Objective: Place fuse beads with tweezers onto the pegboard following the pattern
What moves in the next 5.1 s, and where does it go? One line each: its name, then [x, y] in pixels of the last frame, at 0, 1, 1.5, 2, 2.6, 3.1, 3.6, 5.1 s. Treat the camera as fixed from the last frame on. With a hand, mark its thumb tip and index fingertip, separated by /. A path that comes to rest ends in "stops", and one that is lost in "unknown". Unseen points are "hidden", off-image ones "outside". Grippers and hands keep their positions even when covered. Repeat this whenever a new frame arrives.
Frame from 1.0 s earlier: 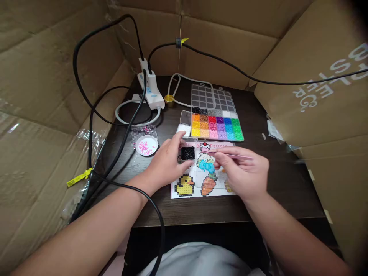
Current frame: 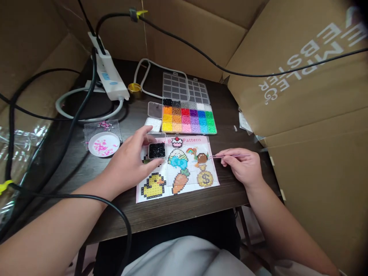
pink tweezers: [229, 156] [231, 154] [176, 150] [227, 147] [229, 154] [229, 155] [229, 151] [227, 151]
right hand: [222, 156]/[221, 156] [223, 154]/[222, 153] [165, 150]/[165, 149] [218, 148]/[217, 146] [221, 154]/[219, 153] [219, 155]/[217, 154] [222, 149]/[220, 150] [219, 152]/[218, 151]

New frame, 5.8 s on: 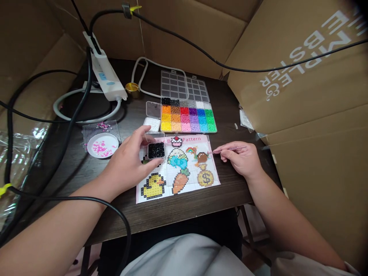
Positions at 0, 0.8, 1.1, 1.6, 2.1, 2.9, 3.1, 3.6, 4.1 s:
pink tweezers: [227, 151] [189, 143] [194, 141] [225, 148] [226, 147] [226, 147] [220, 143] [196, 139] [222, 144]
right hand: [219, 150]/[217, 151] [173, 144]/[175, 145] [178, 141]/[179, 142] [219, 146]/[218, 146] [218, 148]/[218, 148] [219, 146]/[218, 147] [216, 141]/[215, 142] [181, 140]/[179, 138] [217, 145]/[215, 145]

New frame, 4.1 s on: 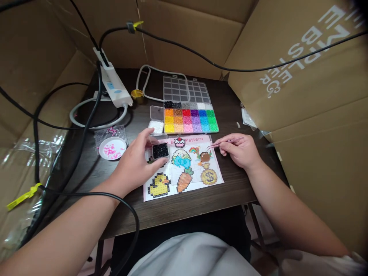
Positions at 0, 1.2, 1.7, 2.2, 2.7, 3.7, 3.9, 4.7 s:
pink tweezers: [224, 143] [208, 138] [227, 141] [225, 146] [225, 147] [205, 135] [222, 142] [229, 147]
right hand: [219, 144]/[217, 144] [199, 137]/[199, 139] [218, 139]/[216, 138] [219, 146]/[217, 147] [219, 146]/[217, 148] [195, 136]/[194, 135] [215, 141]/[213, 139] [218, 145]/[220, 149]

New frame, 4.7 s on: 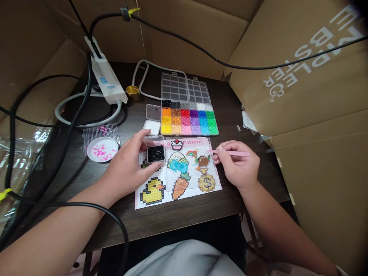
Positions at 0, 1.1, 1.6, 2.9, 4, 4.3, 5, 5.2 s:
pink tweezers: [229, 153] [222, 159] [220, 159] [172, 146] [181, 146] [192, 142] [222, 162] [226, 157]
right hand: [218, 149]/[220, 153] [214, 153]/[211, 146] [213, 154]/[209, 148] [161, 144]/[158, 142] [164, 142]/[169, 140] [177, 139]/[181, 132] [213, 157]/[212, 156] [216, 152]/[214, 153]

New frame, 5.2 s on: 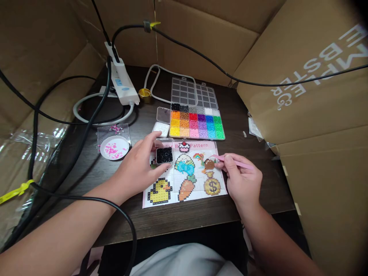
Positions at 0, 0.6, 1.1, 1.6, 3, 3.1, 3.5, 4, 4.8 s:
pink tweezers: [233, 162] [232, 165] [228, 166] [228, 166] [186, 162] [185, 161] [195, 160] [236, 169] [227, 166]
right hand: [224, 156]/[221, 157] [222, 159]/[222, 157] [219, 161]/[220, 156] [219, 161]/[220, 156] [175, 156]/[173, 153] [176, 156]/[173, 153] [182, 153]/[183, 150] [228, 159]/[231, 155] [218, 162]/[217, 159]

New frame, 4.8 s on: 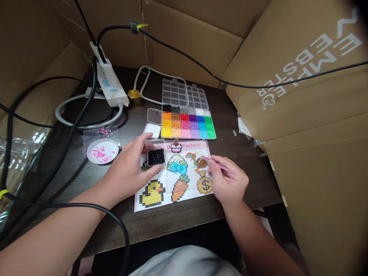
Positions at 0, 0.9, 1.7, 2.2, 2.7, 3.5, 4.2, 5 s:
pink tweezers: [219, 165] [220, 161] [220, 160] [187, 159] [213, 155] [219, 159] [215, 153] [221, 158]
right hand: [210, 161]/[209, 158] [211, 156]/[211, 156] [213, 155]/[214, 156] [171, 154]/[168, 154] [202, 150]/[202, 149] [212, 156]/[209, 157] [200, 149]/[199, 150] [213, 155]/[211, 155]

